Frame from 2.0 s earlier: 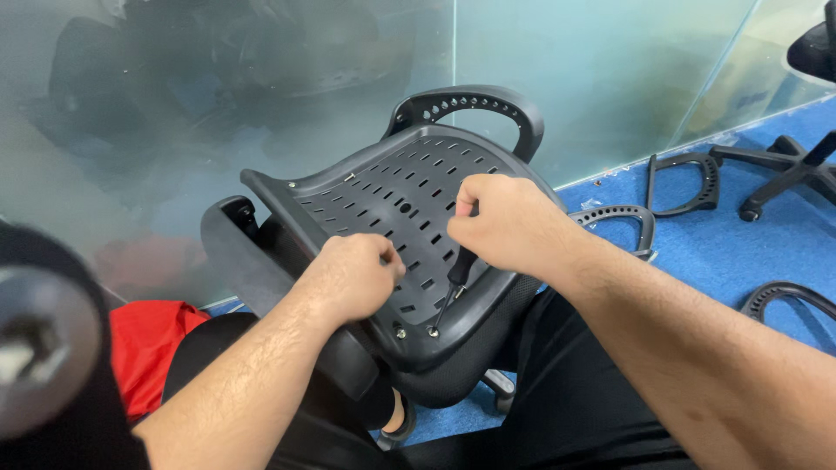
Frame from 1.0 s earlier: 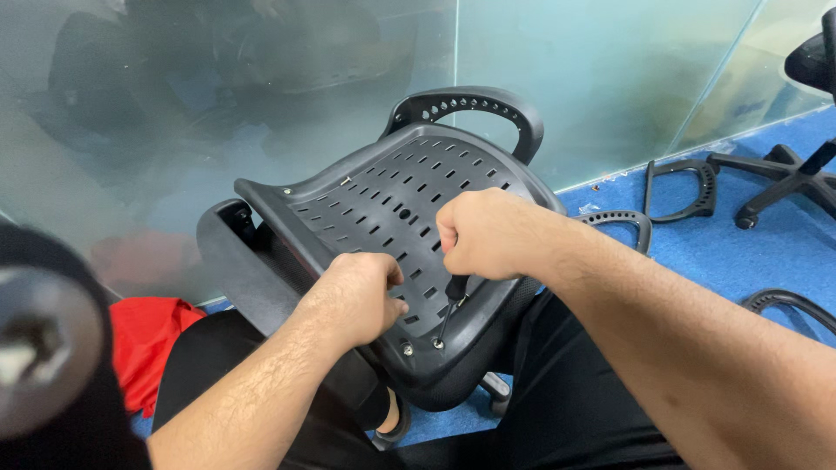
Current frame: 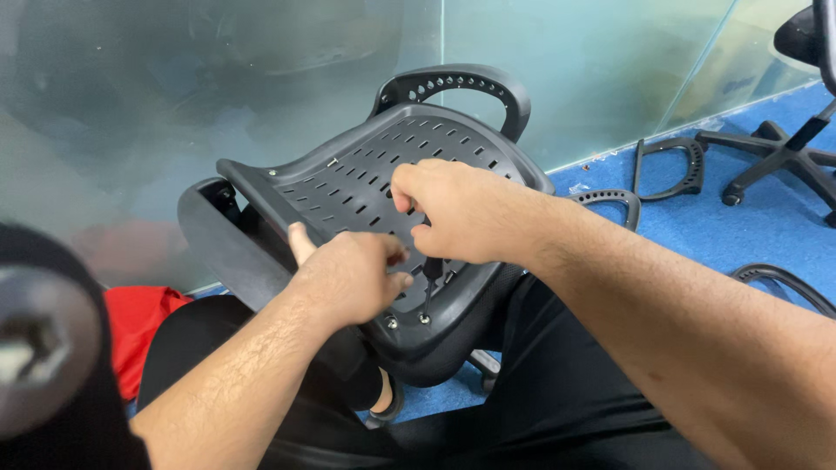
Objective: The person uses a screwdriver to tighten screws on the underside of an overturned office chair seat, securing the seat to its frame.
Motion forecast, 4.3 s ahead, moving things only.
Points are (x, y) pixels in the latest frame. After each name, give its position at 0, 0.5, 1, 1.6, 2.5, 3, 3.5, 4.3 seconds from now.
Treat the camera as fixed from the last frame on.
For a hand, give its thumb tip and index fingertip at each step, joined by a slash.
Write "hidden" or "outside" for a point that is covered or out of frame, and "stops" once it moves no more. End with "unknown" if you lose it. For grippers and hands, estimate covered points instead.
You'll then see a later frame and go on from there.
black-handled screwdriver: (432, 266) (427, 255) stops
left hand: (405, 284)/(397, 266) (438, 267)/(424, 260) (440, 264)/(434, 244) (441, 259)/(443, 236) (442, 268)/(419, 257) (443, 272)/(431, 261) (451, 272)/(442, 258) (450, 273)/(440, 253)
right hand: (421, 234)/(404, 207) (415, 244)/(410, 209) (422, 231)/(421, 217) (429, 223)/(416, 212) (421, 218)/(423, 200) (424, 219)/(428, 197) (431, 253)/(437, 232) (445, 257)/(437, 238)

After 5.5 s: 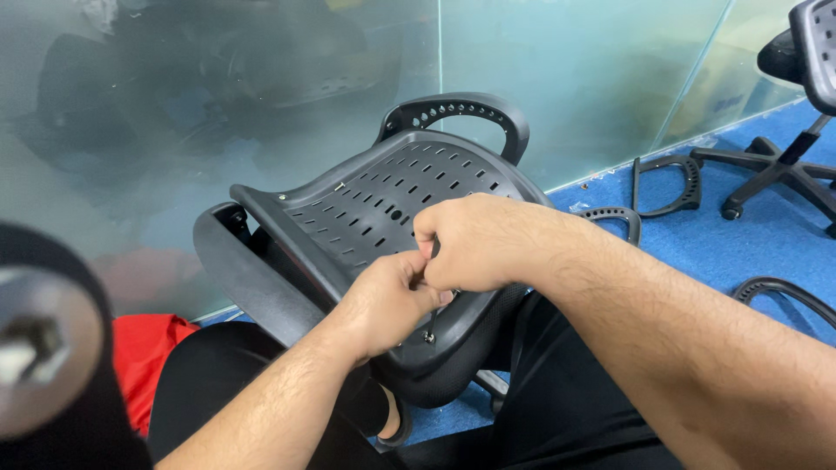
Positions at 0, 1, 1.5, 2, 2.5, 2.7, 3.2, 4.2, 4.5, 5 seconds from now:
black-handled screwdriver: (432, 275) (431, 278) (415, 267) (427, 274) (436, 275) (434, 276) (433, 282) (431, 271) (432, 278) (430, 269)
left hand: (455, 294)/(455, 276) (448, 303)/(433, 276) (448, 281)/(431, 262) (458, 296)/(437, 280) (453, 293)/(441, 268) (452, 295)/(441, 261) (457, 303)/(447, 275) (446, 284)/(447, 260) (446, 299)/(433, 274) (442, 294)/(425, 278)
right hand: (448, 292)/(448, 265) (423, 252)/(439, 245) (427, 281)/(437, 271) (417, 234)/(457, 238) (440, 256)/(448, 241) (434, 267)/(439, 256) (422, 255)/(452, 243) (438, 265)/(428, 247) (427, 274)/(430, 257) (425, 246)/(452, 244)

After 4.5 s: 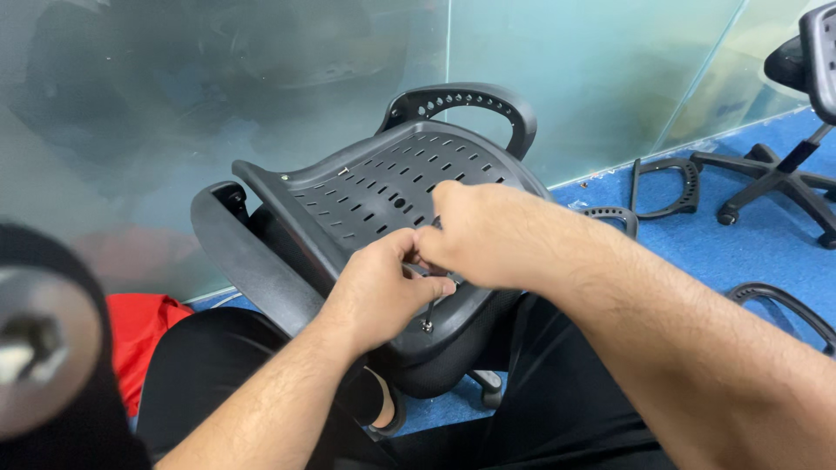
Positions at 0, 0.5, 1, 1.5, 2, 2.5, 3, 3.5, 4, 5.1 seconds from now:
left hand: (448, 290)/(435, 264) (444, 285)/(426, 268) (452, 282)/(440, 262) (436, 281)/(431, 263) (439, 272)/(434, 253) (441, 274)/(426, 263) (450, 277)/(441, 252) (452, 273)/(451, 244) (452, 271)/(450, 257) (445, 271)/(447, 247)
right hand: (431, 263)/(434, 246) (430, 234)/(457, 234) (418, 241)/(440, 223) (423, 242)/(415, 213) (407, 234)/(417, 197) (443, 241)/(428, 231) (440, 244)/(428, 225) (438, 246)/(427, 227) (449, 238)/(442, 224) (441, 228)/(434, 214)

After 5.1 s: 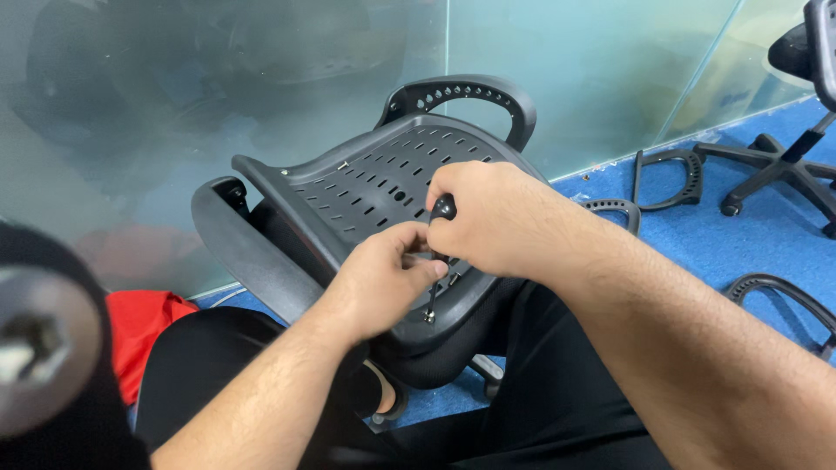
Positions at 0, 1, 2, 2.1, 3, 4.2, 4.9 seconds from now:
black-handled screwdriver: (439, 253) (435, 234) (424, 249) (425, 248) (426, 250) (409, 265) (409, 273)
left hand: (446, 268)/(448, 243) (439, 247)/(447, 227) (426, 251)/(447, 254) (427, 251)/(447, 251) (429, 260)/(436, 244) (422, 281)/(419, 280) (410, 289)/(426, 283)
right hand: (440, 225)/(434, 210) (437, 225)/(440, 207) (427, 225)/(435, 219) (426, 227)/(441, 221) (414, 228)/(444, 211) (400, 261)/(415, 247) (404, 263)/(401, 256)

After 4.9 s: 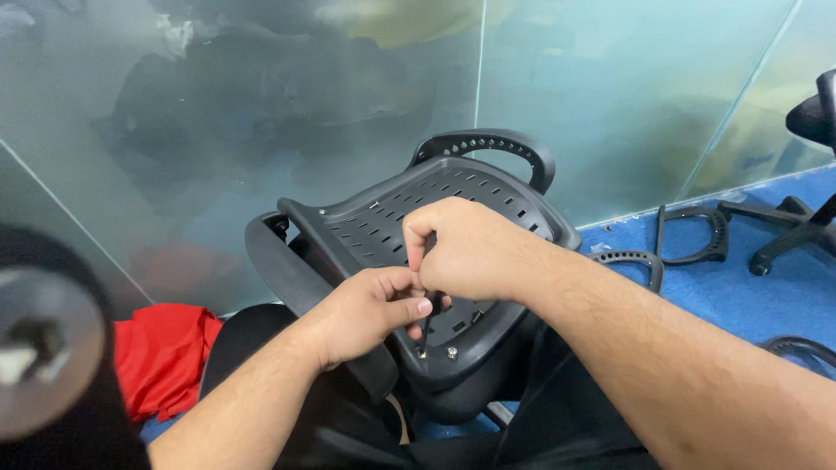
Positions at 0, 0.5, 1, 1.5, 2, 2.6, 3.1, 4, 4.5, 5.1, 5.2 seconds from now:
black-handled screwdriver: (431, 292) (429, 285) (431, 280) (429, 278) (429, 267) (425, 259) (421, 263) (429, 261) (430, 257) (429, 271) (428, 272)
left hand: (431, 307)/(445, 304) (439, 307)/(426, 297) (434, 297)/(434, 300) (437, 293)/(436, 292) (437, 280)/(446, 274) (438, 276)/(432, 263) (446, 278)/(445, 264) (442, 284)/(438, 264) (448, 282)/(429, 266) (448, 286)/(440, 276) (447, 290)/(443, 279)
right hand: (428, 282)/(426, 275) (427, 256)/(430, 237) (409, 250)/(394, 234) (411, 254)/(402, 259) (432, 243)/(401, 232) (428, 212)/(404, 208) (421, 228)/(394, 216) (426, 229)/(433, 228) (427, 216)/(443, 222) (408, 230)/(442, 249) (410, 231)/(438, 241)

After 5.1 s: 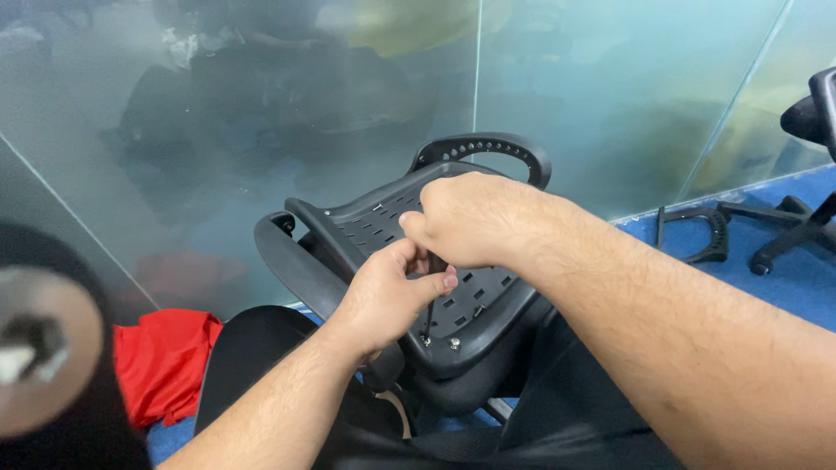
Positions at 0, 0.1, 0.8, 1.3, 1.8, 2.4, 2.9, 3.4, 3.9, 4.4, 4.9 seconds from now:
left hand: (454, 281)/(445, 271) (453, 284)/(448, 274) (444, 280)/(445, 277) (447, 289)/(456, 275) (452, 289)/(465, 284) (463, 289)/(458, 284) (455, 277)/(453, 264) (452, 276)/(462, 273) (455, 276)/(468, 271) (453, 285)/(449, 289) (461, 289)/(454, 287)
right hand: (415, 225)/(447, 244) (417, 226)/(443, 237) (425, 237)/(434, 242) (424, 227)/(431, 237) (419, 251)/(427, 244) (424, 218)/(462, 226) (416, 237)/(420, 205) (443, 228)/(434, 222) (440, 238)/(427, 236) (444, 233)/(451, 240) (444, 231)/(445, 213)

